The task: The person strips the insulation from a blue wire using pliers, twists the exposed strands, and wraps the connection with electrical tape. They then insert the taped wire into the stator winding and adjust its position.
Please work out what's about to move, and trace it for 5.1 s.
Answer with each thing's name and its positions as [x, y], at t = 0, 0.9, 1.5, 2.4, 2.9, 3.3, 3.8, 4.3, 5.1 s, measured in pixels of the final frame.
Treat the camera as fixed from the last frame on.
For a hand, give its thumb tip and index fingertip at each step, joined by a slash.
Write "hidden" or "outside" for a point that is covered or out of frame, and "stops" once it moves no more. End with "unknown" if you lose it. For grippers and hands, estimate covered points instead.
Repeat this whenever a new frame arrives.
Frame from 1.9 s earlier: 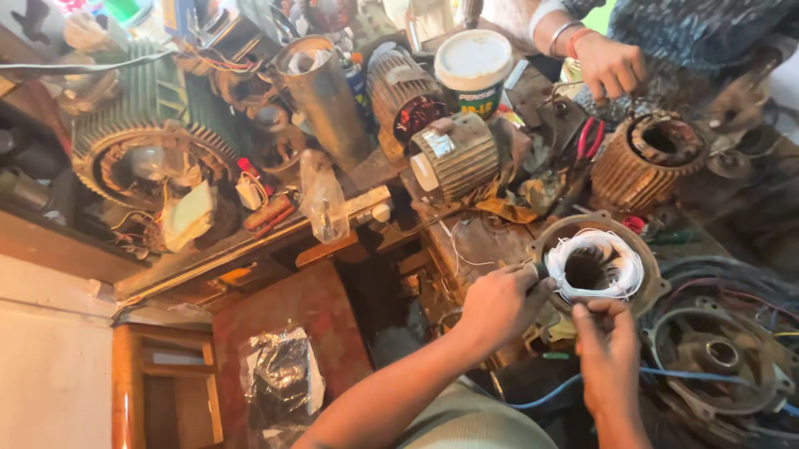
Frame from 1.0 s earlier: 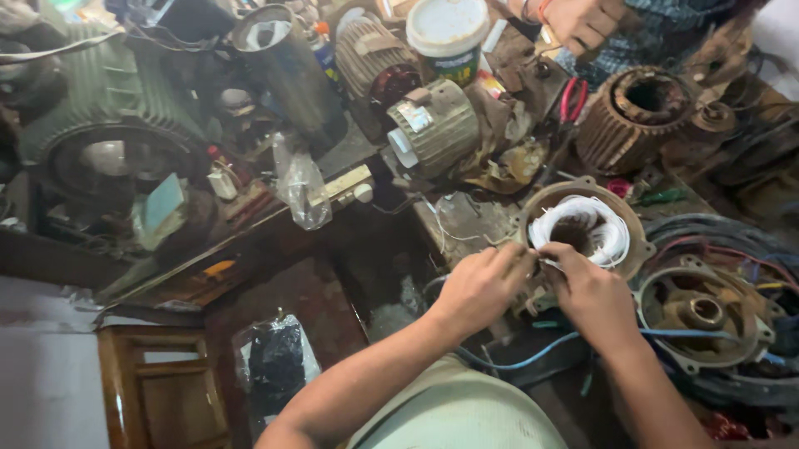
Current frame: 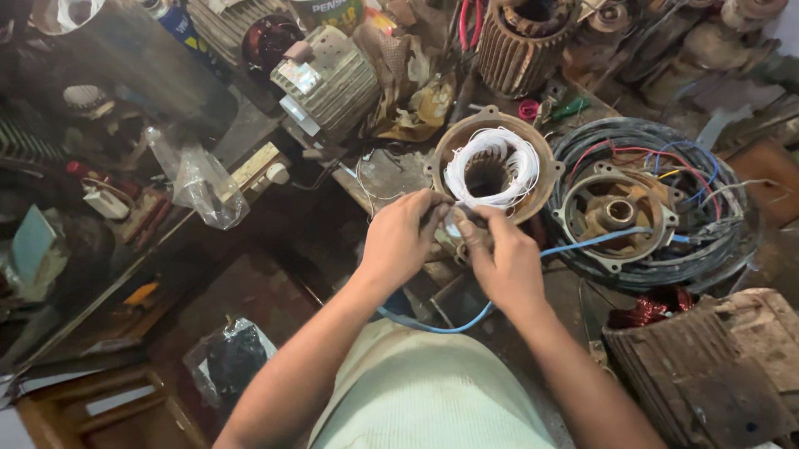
black electrical tape roll: [454, 226] [514, 279] [547, 307] [466, 303] [433, 327] [441, 331] [392, 295] [361, 305] [356, 294]
blue cable with black taped end: [477, 319] [506, 279] [497, 295] [503, 275] [503, 275] [507, 289] [511, 283] [506, 280] [508, 272]
left hand: [441, 212]/[440, 203] [439, 217]/[432, 225] [400, 270]/[395, 259] [437, 315]/[435, 292] [406, 321]/[403, 310] [379, 292]/[398, 299] [382, 313]/[385, 283] [381, 319]/[377, 305] [387, 315]/[388, 294]
right hand: [467, 220]/[473, 209] [440, 400]/[429, 399] [533, 309]/[550, 290] [453, 329]/[468, 314] [431, 356]/[443, 340] [445, 345]/[443, 335] [395, 315]/[398, 298] [370, 328]/[370, 296] [377, 308]/[380, 278]

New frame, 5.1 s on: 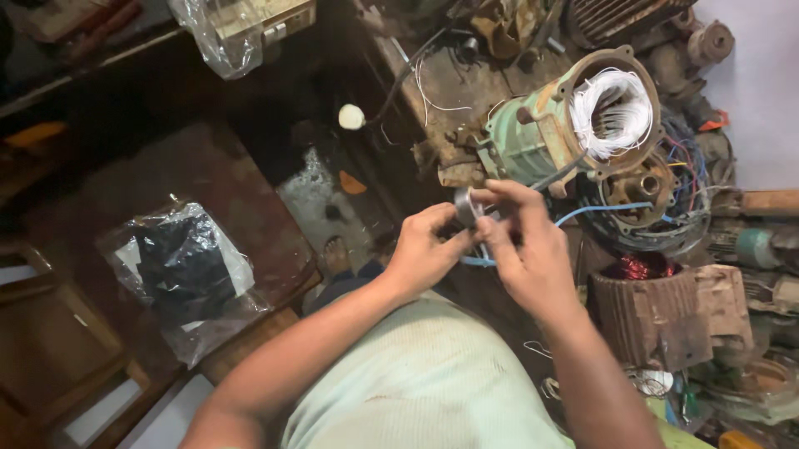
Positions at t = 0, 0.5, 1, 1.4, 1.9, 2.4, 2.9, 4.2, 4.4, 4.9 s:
black electrical tape roll: [467, 206] [492, 246] [485, 222] [479, 202] [491, 199] [492, 233] hidden [499, 222] [502, 184] [507, 214]
blue cable with black taped end: [568, 217] [564, 214] [555, 233] [560, 219] [561, 220] [563, 212] [557, 230] [555, 221] [514, 275] [480, 249]
left hand: [481, 235]/[480, 213] [472, 232]/[470, 225] [478, 201]/[470, 244] [479, 215]/[473, 226] [476, 228]/[476, 215] [474, 217]/[473, 216] [487, 202]/[482, 232] [481, 204]/[481, 205] [483, 214]/[483, 192] [490, 191]/[477, 192]
right hand: [494, 226]/[506, 196] [502, 238]/[517, 234] [490, 239]/[502, 236] [506, 219]/[514, 208] [503, 224]/[513, 211] [504, 221]/[515, 217] [498, 232]/[511, 227] [508, 220]/[518, 212] [529, 193]/[536, 177] [519, 207]/[528, 201]

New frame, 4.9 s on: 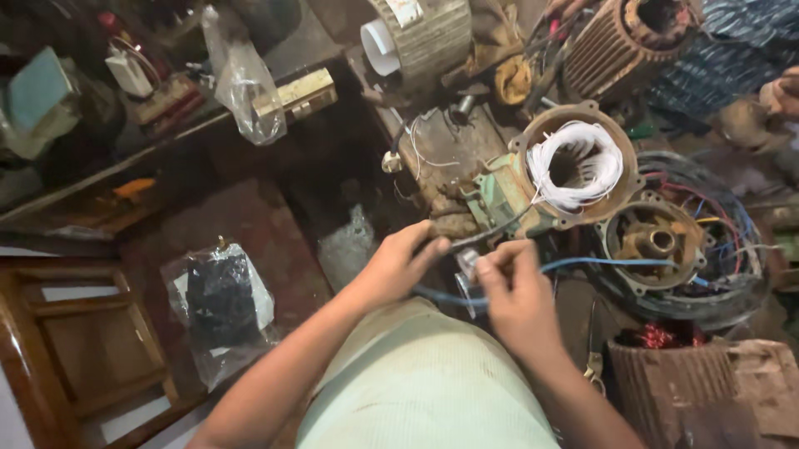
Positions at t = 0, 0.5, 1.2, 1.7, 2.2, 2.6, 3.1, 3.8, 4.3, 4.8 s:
black electrical tape roll: [468, 262] hidden hidden hidden [474, 214] [488, 247] [495, 240] [505, 231] [501, 219] [499, 226]
blue cable with black taped end: [464, 301] [538, 280] [545, 275] [554, 269] [507, 308] [499, 289] [478, 306] [503, 288] [486, 298] [497, 298]
left hand: [448, 238]/[442, 240] [460, 232]/[457, 246] [462, 233]/[452, 245] [467, 221]/[459, 242] [476, 231]/[461, 233] [467, 231]/[466, 221] [476, 221]/[464, 218] [493, 211]/[485, 201] [496, 209]/[480, 210] [514, 194]/[491, 205]
right hand: [480, 255]/[490, 250] [473, 268]/[486, 262] [478, 259]/[489, 252] [488, 259]/[500, 251] [515, 234]/[526, 229] [505, 235]/[512, 231] [494, 243]/[504, 238] [527, 216]/[532, 212] [507, 229]/[518, 223] [508, 230]/[519, 221]

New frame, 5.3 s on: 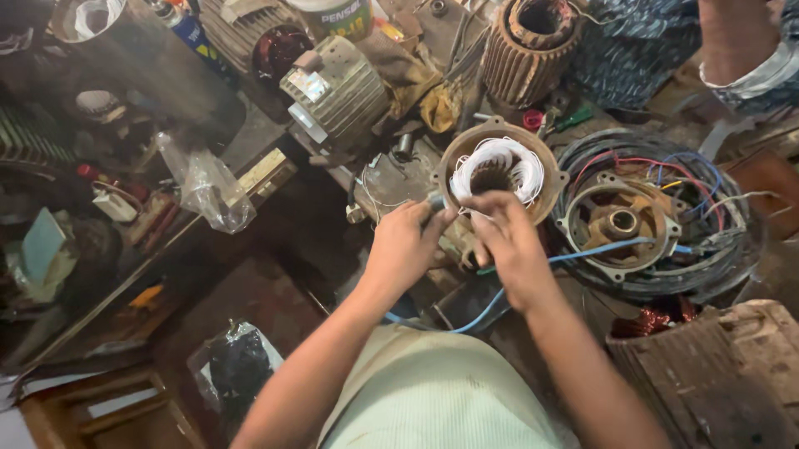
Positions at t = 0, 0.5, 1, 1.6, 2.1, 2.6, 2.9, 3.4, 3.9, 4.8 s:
black electrical tape roll: [436, 201] [470, 217] hidden hidden [462, 231] hidden hidden hidden [548, 281] [548, 281]
blue cable with black taped end: [481, 316] [480, 292] [448, 314] [470, 316] [473, 309] [483, 296] [481, 302] [455, 289] [484, 260] [568, 208]
left hand: [450, 217]/[436, 221] [443, 225]/[436, 208] [457, 201]/[439, 220] [435, 229]/[443, 198] [447, 211]/[444, 200] [453, 221]/[452, 219] [426, 253]/[415, 245] [380, 272]/[383, 255] [392, 253]/[401, 236] [465, 229]/[494, 215]
right hand: [483, 220]/[484, 209] [484, 208]/[490, 205] [452, 243]/[463, 231] [472, 220]/[474, 215] [459, 208]/[440, 211] [445, 378]/[441, 372] [501, 325]/[498, 289] [525, 270]/[536, 257] [389, 282]/[383, 262] [549, 157]/[570, 131]

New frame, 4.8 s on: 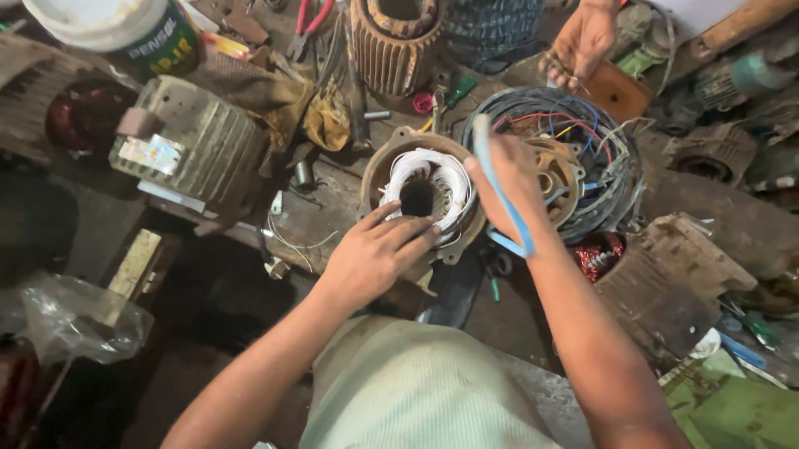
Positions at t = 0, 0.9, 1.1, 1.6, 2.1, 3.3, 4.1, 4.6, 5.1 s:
blue cable with black taped end: [502, 200] [435, 254] [412, 269] [417, 290] [416, 297] [510, 219] stops
motor stator with white winding: [423, 197] [424, 202] [423, 202] [424, 201] [422, 199] [421, 200] [424, 191] [411, 191] [384, 201]
left hand: [410, 255]/[433, 230] [421, 167]/[428, 144] [389, 182]/[414, 146] [412, 185]/[409, 160] [421, 173]/[415, 162] [414, 255]/[417, 241] [416, 249]/[420, 231] [384, 238]/[398, 219] [336, 242]/[353, 224]
right hand: [465, 154]/[476, 120] [456, 189]/[471, 148] [457, 187]/[457, 159] [457, 185]/[449, 160] [455, 188]/[446, 161] [462, 241]/[440, 222] [460, 248]/[435, 217] [423, 253]/[415, 219] [391, 274]/[391, 242]

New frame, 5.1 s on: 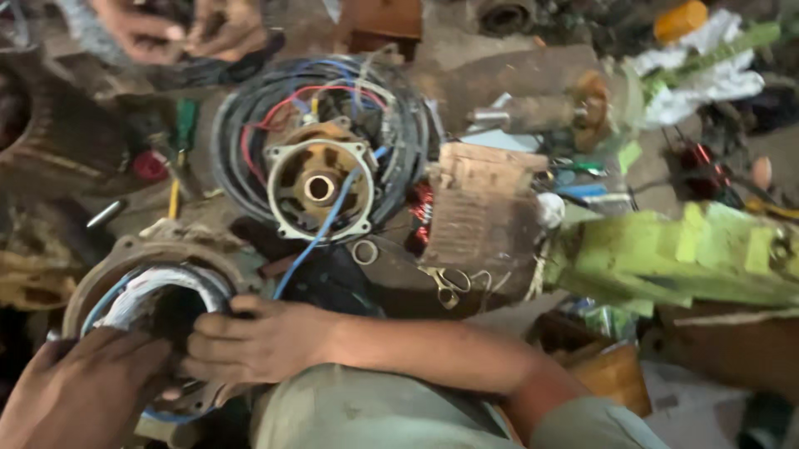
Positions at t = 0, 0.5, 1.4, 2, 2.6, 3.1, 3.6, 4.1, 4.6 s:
blue cable with black taped end: [300, 262] [300, 262] [240, 357] [231, 309] [283, 358] [284, 355] [293, 339] [282, 342] [266, 275]
motor stator with white winding: [165, 312] [161, 314] [108, 335] [172, 308] [158, 321] [180, 312] [172, 309] [171, 308] [155, 319]
left hand: [146, 388]/[157, 351] [157, 386]/[154, 358] [112, 409]/[72, 394] [174, 379]/[198, 341] [132, 408]/[163, 373] [150, 424]/[167, 385] [148, 407]/[155, 370] [169, 394]/[180, 367] [173, 398]/[180, 361]
right hand: [221, 386]/[190, 363] [227, 409]/[201, 367] [230, 378]/[212, 370] [209, 368]/[209, 317] [270, 382]/[284, 359] [246, 382]/[234, 354] [238, 365]/[252, 359] [251, 357]/[227, 350] [155, 318]/[118, 271]

